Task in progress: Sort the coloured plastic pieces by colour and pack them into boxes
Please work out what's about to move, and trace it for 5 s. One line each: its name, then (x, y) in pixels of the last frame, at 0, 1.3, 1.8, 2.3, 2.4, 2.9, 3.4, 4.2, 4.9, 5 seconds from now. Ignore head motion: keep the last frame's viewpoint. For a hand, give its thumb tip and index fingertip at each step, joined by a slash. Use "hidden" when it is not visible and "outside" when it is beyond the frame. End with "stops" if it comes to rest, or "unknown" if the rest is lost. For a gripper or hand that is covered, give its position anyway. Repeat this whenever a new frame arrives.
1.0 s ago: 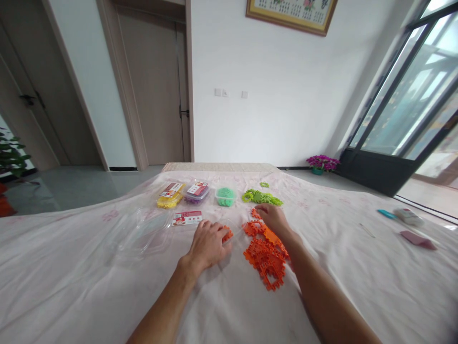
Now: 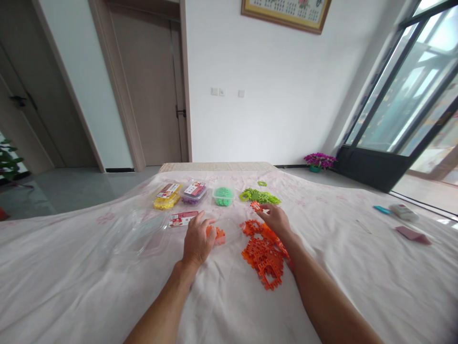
small orange lattice piece: (259, 207) (228, 228) (228, 228) (228, 228) (228, 228) hidden hidden hidden hidden hidden
light orange square piece: hidden (266, 231) (270, 229) (250, 208) (241, 212) (229, 228) (227, 229) hidden hidden hidden
light orange gear piece: hidden hidden hidden hidden hidden hidden (235, 217) (229, 226) stops
right hand: (258, 212)/(260, 208) (273, 237)/(266, 222) (276, 226)/(272, 220) (257, 206)/(254, 201) (247, 210)/(244, 204) (240, 222)/(231, 222) (239, 218)/(234, 218) (235, 216)/(232, 221) (251, 226)/(254, 223) (255, 221)/(257, 223)

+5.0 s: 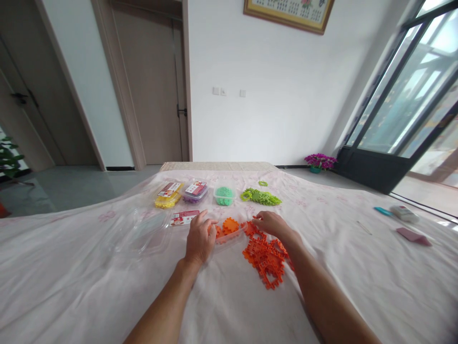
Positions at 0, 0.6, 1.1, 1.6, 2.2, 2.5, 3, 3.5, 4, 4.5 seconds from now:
orange square frame piece: (253, 226) (235, 215) (231, 225) (231, 225) hidden hidden hidden hidden hidden hidden
orange gear piece: hidden hidden (251, 229) (252, 216) (223, 225) (224, 228) (224, 228) hidden hidden hidden
orange square frame piece: hidden hidden hidden hidden hidden hidden (260, 235) (260, 215) (232, 212) (233, 226)
left hand: (212, 226)/(217, 223) (212, 226)/(217, 223) (212, 226)/(217, 223) (212, 225)/(216, 219) (213, 223)/(214, 213) (215, 224)/(216, 215) (220, 228)/(220, 235) (215, 226)/(217, 230) (218, 229)/(221, 235) (222, 231)/(225, 231)
right hand: (256, 221)/(258, 223) (241, 209)/(238, 205) (251, 230)/(250, 217) (257, 213)/(257, 210) (230, 221)/(227, 215) (234, 218)/(230, 216) (262, 231)/(258, 223) (264, 211)/(263, 209) (241, 211)/(238, 211) (239, 220)/(234, 218)

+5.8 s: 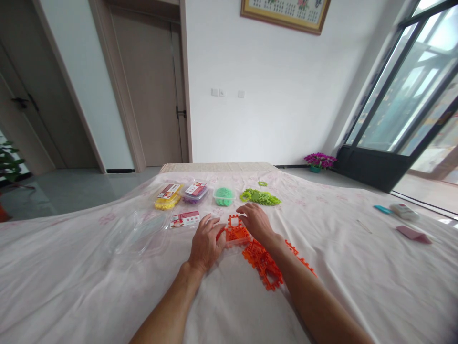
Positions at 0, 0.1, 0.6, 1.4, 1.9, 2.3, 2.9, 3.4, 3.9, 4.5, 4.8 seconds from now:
orange gear piece: hidden hidden (257, 250) (265, 226) (235, 229) (235, 229) (235, 229) (235, 229) (235, 229) (235, 229) hidden
light orange gear piece: hidden hidden (252, 253) (252, 253) (252, 253) (252, 253) (257, 237) (237, 215) (231, 219) (224, 224) (221, 227)
left hand: (222, 233)/(227, 225) (222, 233)/(226, 225) (217, 228)/(218, 220) (217, 227)/(218, 220) (217, 227)/(219, 220) (217, 228)/(219, 220) (207, 221)/(211, 213) (207, 222)/(210, 212) (221, 231)/(227, 230) (221, 229)/(224, 223) (223, 232)/(226, 235)
right hand: (241, 215)/(237, 213) (241, 216)/(237, 218) (262, 227)/(259, 224) (268, 222)/(268, 219) (244, 216)/(246, 215) (259, 244)/(256, 238) (268, 233)/(265, 233) (246, 214)/(245, 214) (246, 213)/(243, 215) (252, 219)/(249, 220) (241, 228)/(234, 224)

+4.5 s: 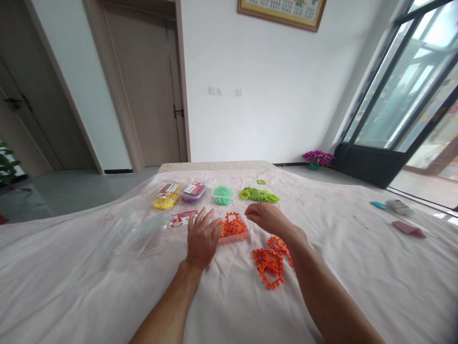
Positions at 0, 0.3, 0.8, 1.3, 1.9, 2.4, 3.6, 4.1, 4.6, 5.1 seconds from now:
orange window grid piece: (278, 245) (278, 245) (278, 245) (278, 245) (278, 245) (278, 245) (267, 210) (220, 229) stops
left hand: (220, 227)/(223, 222) (222, 230)/(225, 234) (220, 228)/(222, 233) (221, 228)/(224, 232) (221, 228)/(223, 227) (219, 227)/(219, 217) (209, 220)/(212, 212) (209, 220)/(213, 212) (216, 226)/(220, 221) (228, 236)/(224, 222)
right hand: (251, 217)/(248, 218) (240, 226)/(233, 222) (244, 221)/(237, 216) (244, 219)/(240, 216) (244, 217)/(239, 219) (268, 228)/(263, 218) (267, 208)/(271, 207) (234, 218)/(232, 216) (233, 223)/(229, 220) (266, 256)/(256, 244)

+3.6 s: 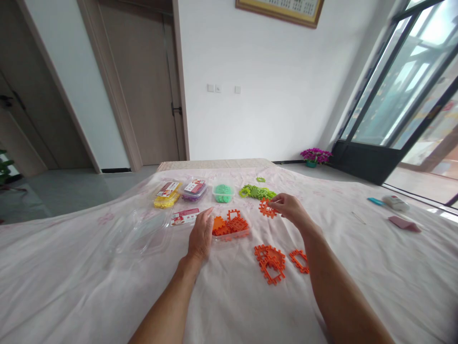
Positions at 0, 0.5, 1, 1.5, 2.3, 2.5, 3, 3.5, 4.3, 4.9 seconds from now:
orange window grid piece: (268, 207) (222, 227) (222, 228) (221, 228) (221, 228) hidden hidden hidden hidden hidden
orange window grid piece: (265, 254) (265, 254) (265, 254) (265, 254) (264, 252) (265, 242) (249, 207) (237, 223) (235, 222) hidden
orange gear piece: (276, 259) (276, 259) (276, 259) (276, 259) (276, 259) (276, 259) (276, 259) (276, 259) (250, 232) (238, 218)
left hand: (211, 218)/(213, 209) (211, 218)/(215, 210) (217, 223)/(221, 219) (230, 233)/(226, 219) (225, 231)/(223, 227) (225, 230)/(224, 233) (223, 228)/(225, 226) stops
right hand: (268, 205)/(271, 204) (235, 216)/(233, 213) (235, 220)/(230, 218) (268, 252)/(258, 240) (267, 247)/(265, 248) (270, 235)/(267, 234) (256, 206)/(257, 207) (248, 223)/(241, 224) unknown

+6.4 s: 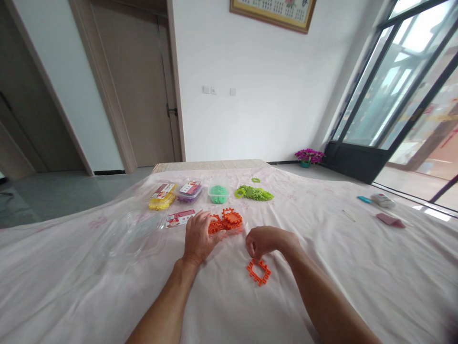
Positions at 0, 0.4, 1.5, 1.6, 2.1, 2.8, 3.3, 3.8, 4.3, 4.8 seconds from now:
orange rectangular frame piece: (258, 271) (259, 271) (247, 259) (244, 249) (229, 208) (221, 224) stops
orange rectangular frame piece: (292, 259) (292, 259) (292, 259) (292, 259) (292, 259) (292, 259) (292, 259) (292, 259) (296, 268) (263, 223)
left hand: (222, 230)/(216, 221) (223, 231)/(215, 228) (208, 224)/(209, 225) (206, 225)/(210, 221) (207, 224)/(212, 211) (215, 225)/(222, 223) (214, 224)/(217, 215) (206, 219)/(207, 210) (211, 221)/(208, 211) (224, 237)/(209, 211)
right hand: (259, 264)/(253, 259) (258, 264)/(252, 261) (250, 254)/(248, 248) (247, 244)/(245, 238) (234, 214)/(238, 211) (248, 212)/(244, 211) (292, 246)/(286, 237) (286, 249)/(284, 241) (298, 263)/(289, 253) (259, 213)/(263, 212)

